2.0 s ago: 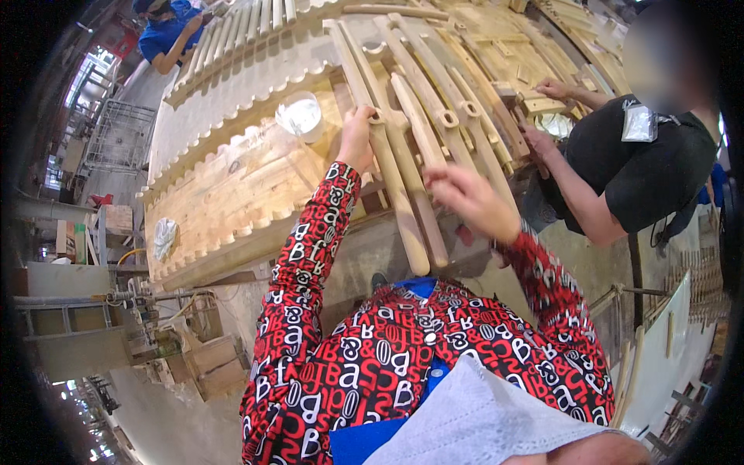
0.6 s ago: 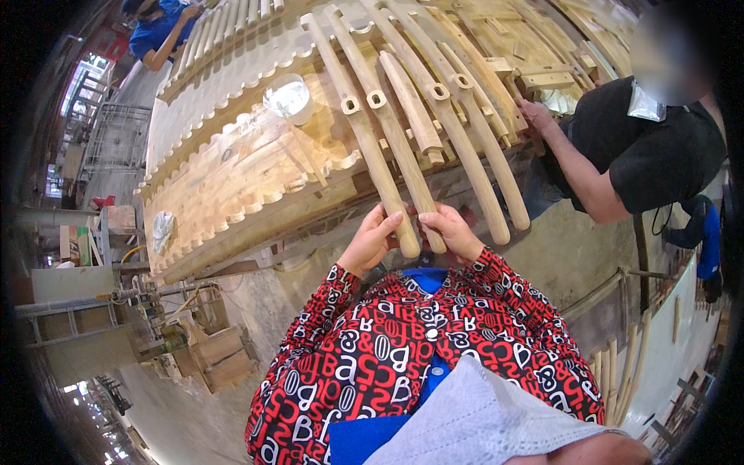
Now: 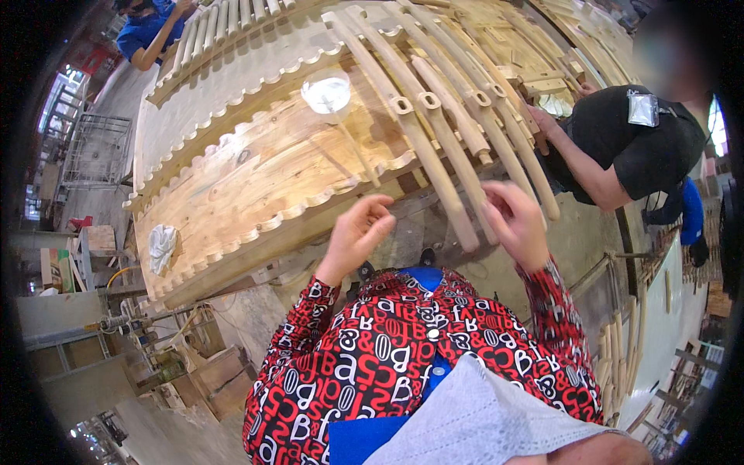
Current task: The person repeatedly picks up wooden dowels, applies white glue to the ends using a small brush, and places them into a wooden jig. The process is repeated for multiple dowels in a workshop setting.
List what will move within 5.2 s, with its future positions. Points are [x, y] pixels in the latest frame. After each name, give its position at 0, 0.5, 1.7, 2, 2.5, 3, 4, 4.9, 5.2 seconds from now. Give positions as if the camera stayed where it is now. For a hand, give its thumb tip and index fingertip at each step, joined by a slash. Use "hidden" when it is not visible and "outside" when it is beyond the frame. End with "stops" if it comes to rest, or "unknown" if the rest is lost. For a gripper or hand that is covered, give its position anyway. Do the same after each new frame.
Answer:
thin wooden glue brush: [356, 149] [340, 119] [355, 66] [352, 57] [347, 60] [517, 70] [516, 80] [520, 74] [511, 73]
left hand: [390, 220]/[388, 203] [344, 210]/[330, 190] [360, 176]/[342, 171] [346, 173]/[339, 177] [341, 170]/[337, 173] [335, 168]/[333, 174] [317, 165]/[313, 174] stops
right hand: [481, 207]/[481, 188] [364, 138]/[372, 135] [382, 67]/[384, 66] [378, 58]/[380, 70] [373, 63]/[377, 70] [528, 77]/[524, 79] [523, 87]/[524, 85] [528, 73]/[527, 73] [502, 60]/[504, 61]

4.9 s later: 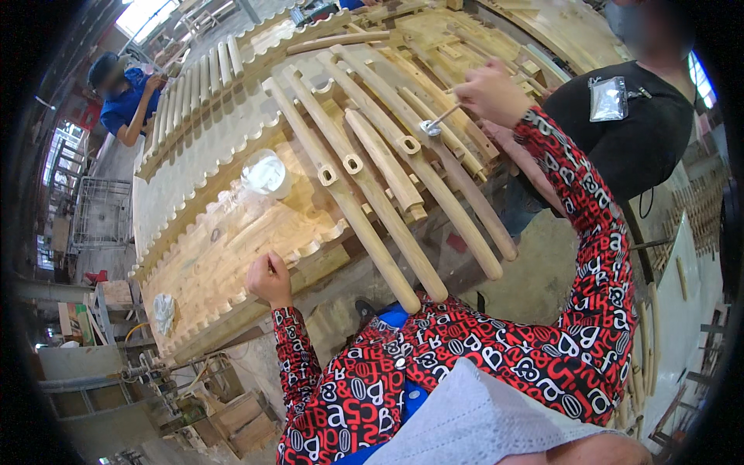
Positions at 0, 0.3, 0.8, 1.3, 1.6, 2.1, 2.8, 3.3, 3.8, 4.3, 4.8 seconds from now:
thin wooden glue brush: [448, 113] [433, 117] [447, 110] [457, 125] [451, 133] [269, 158] [286, 144] [277, 142] [450, 125] [445, 125] [439, 131]
left hand: [271, 252]/[273, 258] [272, 250]/[273, 257] [272, 251]/[273, 257] [270, 251]/[271, 259] [272, 252]/[275, 259] [283, 253]/[282, 260] [289, 255]/[287, 262] [287, 254]/[285, 258] [287, 253]/[285, 256] [282, 251]/[282, 254] [274, 249]/[274, 252]
right hand: [463, 104]/[463, 104] [428, 101]/[431, 101] [455, 89]/[453, 90] [473, 125]/[474, 122] [464, 127]/[464, 123] [271, 138]/[274, 137] [307, 147]/[310, 142] [298, 140]/[305, 142] [472, 129]/[471, 132] [471, 130]/[467, 123] [471, 137]/[460, 130]

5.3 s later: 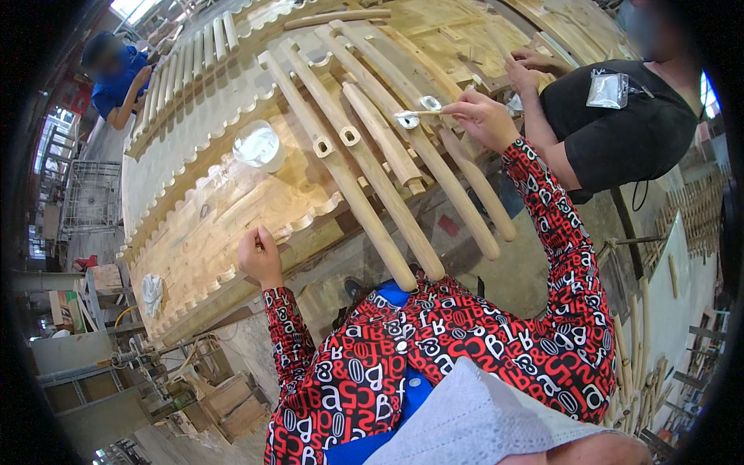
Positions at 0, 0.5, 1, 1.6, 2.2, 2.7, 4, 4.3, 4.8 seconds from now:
thin wooden glue brush: [425, 113] [433, 112] [432, 114] [413, 114] [275, 119] [279, 123] [331, 121] [385, 125] [376, 120]
left hand: [260, 227]/[262, 231] [261, 226]/[262, 231] [266, 226]/[267, 231] [274, 227]/[273, 231] [275, 223]/[274, 229] [277, 226]/[274, 233] [275, 225]/[273, 232] [273, 223]/[272, 230] [267, 224]/[267, 231]
right hand: [461, 120]/[448, 112] [462, 119]/[452, 113] [458, 109]/[451, 109] [405, 97]/[408, 98] [294, 98]/[299, 99] [296, 118]/[302, 111] [359, 122]/[367, 134] [409, 125]/[413, 124] [401, 116]/[397, 111]

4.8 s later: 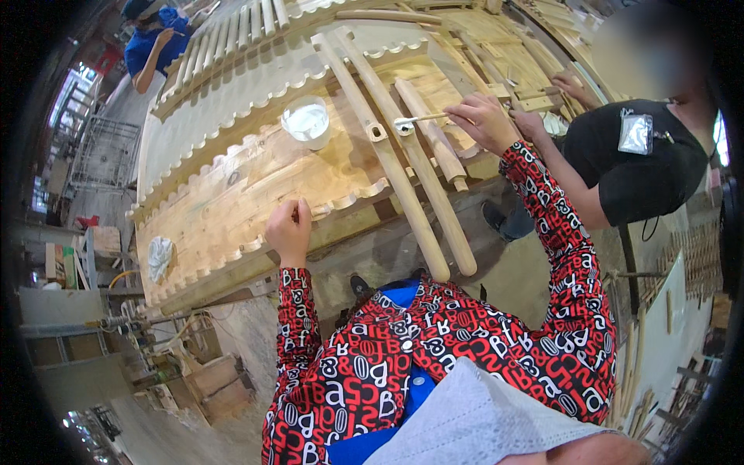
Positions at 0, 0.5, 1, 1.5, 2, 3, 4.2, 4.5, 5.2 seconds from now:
thin wooden glue brush: [427, 117] [429, 121] [432, 117] [431, 115] [429, 112] [323, 111] [407, 130] [407, 131] [402, 132]
left hand: [302, 200]/[300, 208] [297, 198]/[296, 206] [298, 197]/[298, 207] [302, 197]/[301, 207] [306, 199]/[304, 209] [315, 206]/[311, 209] [317, 209]/[312, 214] [315, 208]/[310, 214] [309, 202]/[306, 210]
right hand: [451, 118]/[448, 112] [453, 119]/[448, 115] [457, 114]/[452, 110] [399, 105]/[402, 107] [452, 109]/[451, 105] [339, 93]/[345, 92] [430, 126]/[437, 134] [442, 132]/[445, 131] [433, 129]/[428, 124]

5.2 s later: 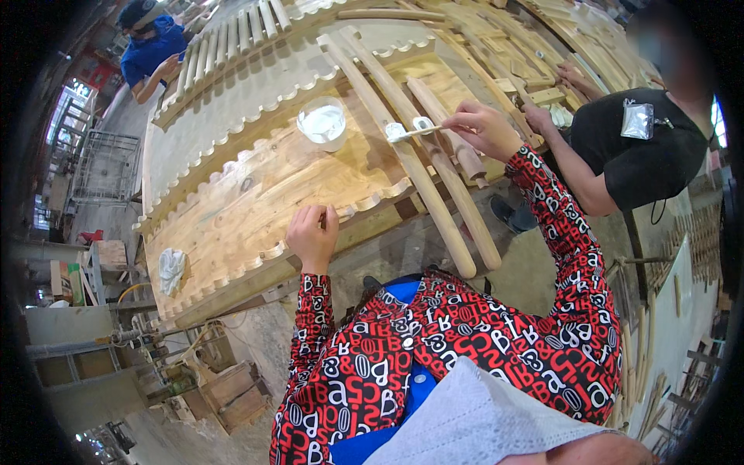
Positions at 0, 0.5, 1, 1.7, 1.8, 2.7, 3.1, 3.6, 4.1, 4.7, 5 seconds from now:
long curved wooden rail with mortise: [399, 139] [399, 139] [399, 146] [393, 141] [392, 141] [386, 138] [380, 146] [412, 145] [422, 142] [438, 134] [501, 104]
long curved wooden rail with mortise: [427, 133] [427, 133] [427, 133] [427, 133] [427, 133] [427, 133] [427, 133] [427, 133] [427, 133] [473, 118] [539, 104]
short wooden dowel with tenon: [451, 131] [451, 131] [451, 131] [451, 131] [451, 131] [451, 131] [451, 131] [459, 128] [514, 111] [575, 135] [575, 135]
thin wooden glue brush: [421, 131] [427, 119] [420, 118] [409, 117] [415, 120] [318, 138] [332, 162] stops
left hand: [330, 206]/[326, 214] [330, 206]/[327, 214] [448, 217]/[450, 212] [446, 215]/[451, 211] [445, 215]/[450, 213] [445, 221]/[446, 208] [447, 222]/[443, 207] [442, 219]/[437, 208] [430, 218]/[426, 206] [438, 203]/[428, 197] [487, 173]/[478, 168]
right hand: [452, 127]/[446, 123] [456, 113]/[451, 111] [382, 113]/[382, 111] [439, 109]/[437, 106] [443, 117]/[440, 112] [347, 155]/[347, 145] [463, 196]/[478, 190] [458, 166]/[466, 144] [520, 139]/[521, 122] [483, 229]/[468, 192] [526, 201]/[514, 166]

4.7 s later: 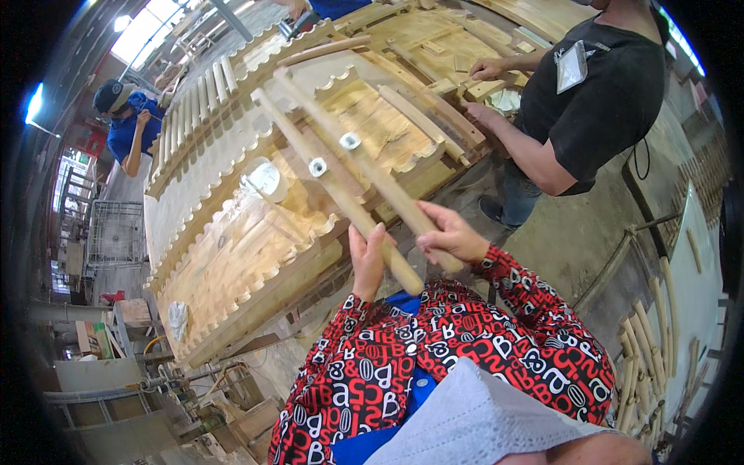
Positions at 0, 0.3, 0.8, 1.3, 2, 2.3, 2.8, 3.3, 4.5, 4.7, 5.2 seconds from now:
long curved wooden rail with mortise: [323, 174] [360, 130] [386, 133] [324, 378] stops
long curved wooden rail with mortise: [356, 148] [401, 111] [406, 119] [323, 356] stops
long curved wooden rail with mortise: hidden hidden hidden [628, 362] [628, 362] [602, 292] [537, 333] [310, 410] [158, 248] [165, 253] [166, 266]
long curved wooden rail with mortise: hidden hidden hidden [633, 353] [633, 353] [604, 282] [541, 325] [331, 429] [167, 239] [159, 244] [159, 249]
short wooden dowel with tenon: hidden hidden hidden hidden hidden hidden hidden [381, 298] [164, 220] stops
left hand: [379, 224]/[372, 220] [418, 184]/[413, 181] [419, 185]/[424, 183] [445, 317]/[448, 310] [463, 309]/[463, 304] [470, 320]/[466, 314] [455, 335]/[447, 323] [398, 345]/[368, 292] [134, 233]/[147, 226] [140, 240]/[152, 235] [141, 269]/[134, 269]
right hand: [419, 240]/[405, 206] [465, 200]/[452, 167] [463, 188]/[451, 171] [471, 313]/[469, 308] [622, 260]/[626, 235] [595, 282]/[595, 258] [535, 328]/[539, 300] [332, 358]/[323, 267] [196, 261]/[190, 242] [226, 277]/[221, 259] [231, 273]/[230, 280]

